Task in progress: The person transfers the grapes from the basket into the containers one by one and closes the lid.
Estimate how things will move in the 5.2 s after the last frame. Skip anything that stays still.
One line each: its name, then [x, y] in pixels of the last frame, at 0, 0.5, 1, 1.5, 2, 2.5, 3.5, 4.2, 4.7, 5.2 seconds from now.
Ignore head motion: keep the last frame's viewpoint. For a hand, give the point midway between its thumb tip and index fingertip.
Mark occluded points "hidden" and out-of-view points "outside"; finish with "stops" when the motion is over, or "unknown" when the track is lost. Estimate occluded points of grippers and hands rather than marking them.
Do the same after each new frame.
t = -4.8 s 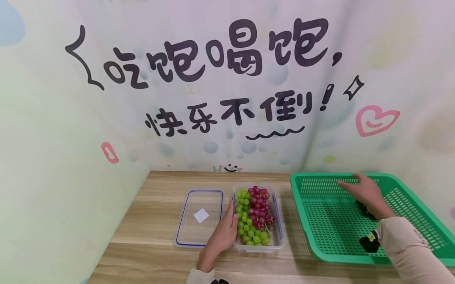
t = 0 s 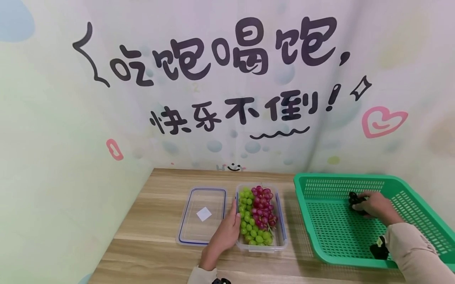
bunch of black grapes: hidden hidden [346, 197] [339, 193] [331, 188] [321, 184] [299, 191] [288, 201] [280, 208] [275, 217]

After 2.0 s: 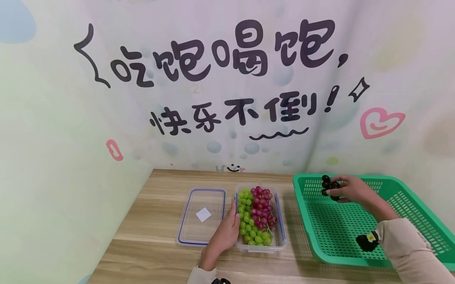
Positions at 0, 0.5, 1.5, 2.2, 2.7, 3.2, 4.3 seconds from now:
bunch of black grapes: [330, 188] [320, 184] [298, 191] [287, 201] [279, 208] [275, 217] [270, 228]
right hand: [327, 186] [316, 184] [294, 191] [284, 202] [277, 209] [271, 217] [267, 227]

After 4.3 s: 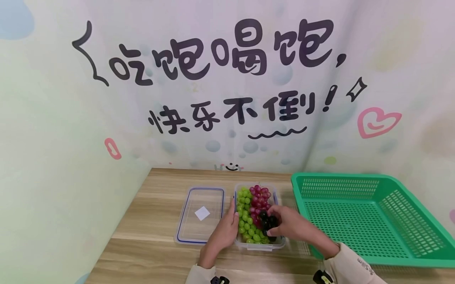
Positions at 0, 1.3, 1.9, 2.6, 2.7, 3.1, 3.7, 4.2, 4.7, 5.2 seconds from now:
clear plastic lid with blue rim: [202, 214] [202, 214] [202, 214] [202, 214] [202, 214] [202, 214] [202, 214] [201, 213] [196, 210] [198, 205]
left hand: [234, 204] [235, 204] [227, 205] [198, 200] [195, 200] [181, 203] [182, 209] [180, 212] [176, 210] [176, 204]
right hand: [265, 225] [269, 210] [247, 201] [215, 205] [214, 203] [211, 202] [218, 206] [219, 204] [219, 202] [220, 196]

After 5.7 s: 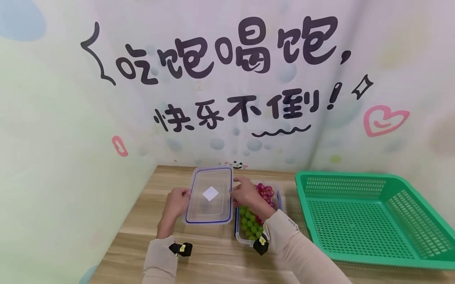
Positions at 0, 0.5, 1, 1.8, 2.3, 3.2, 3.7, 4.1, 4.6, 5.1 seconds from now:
clear plastic lid with blue rim: [210, 194] [224, 186] [237, 176] [251, 164] [256, 158] [264, 165] [264, 173] [261, 184] [260, 189] [261, 196]
left hand: [189, 195] [203, 186] [215, 174] [227, 163] [232, 158] [237, 166] [238, 175] [237, 183] [245, 190] [243, 196]
right hand: [232, 186] [245, 176] [259, 168] [273, 160] [279, 157] [280, 169] [281, 177] [281, 183] [277, 188] [281, 193]

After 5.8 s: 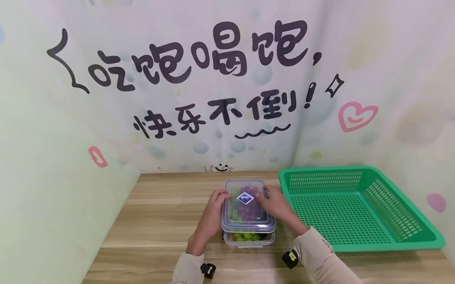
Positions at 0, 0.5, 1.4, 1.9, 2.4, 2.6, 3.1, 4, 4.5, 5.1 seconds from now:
left hand: [227, 201] [228, 204] [231, 191] [228, 192] [228, 193] [229, 193] [228, 193] [222, 196] [226, 198] [226, 196]
right hand: [260, 190] [261, 192] [260, 195] [261, 193] [262, 194] [262, 194] [269, 197] [265, 197] stops

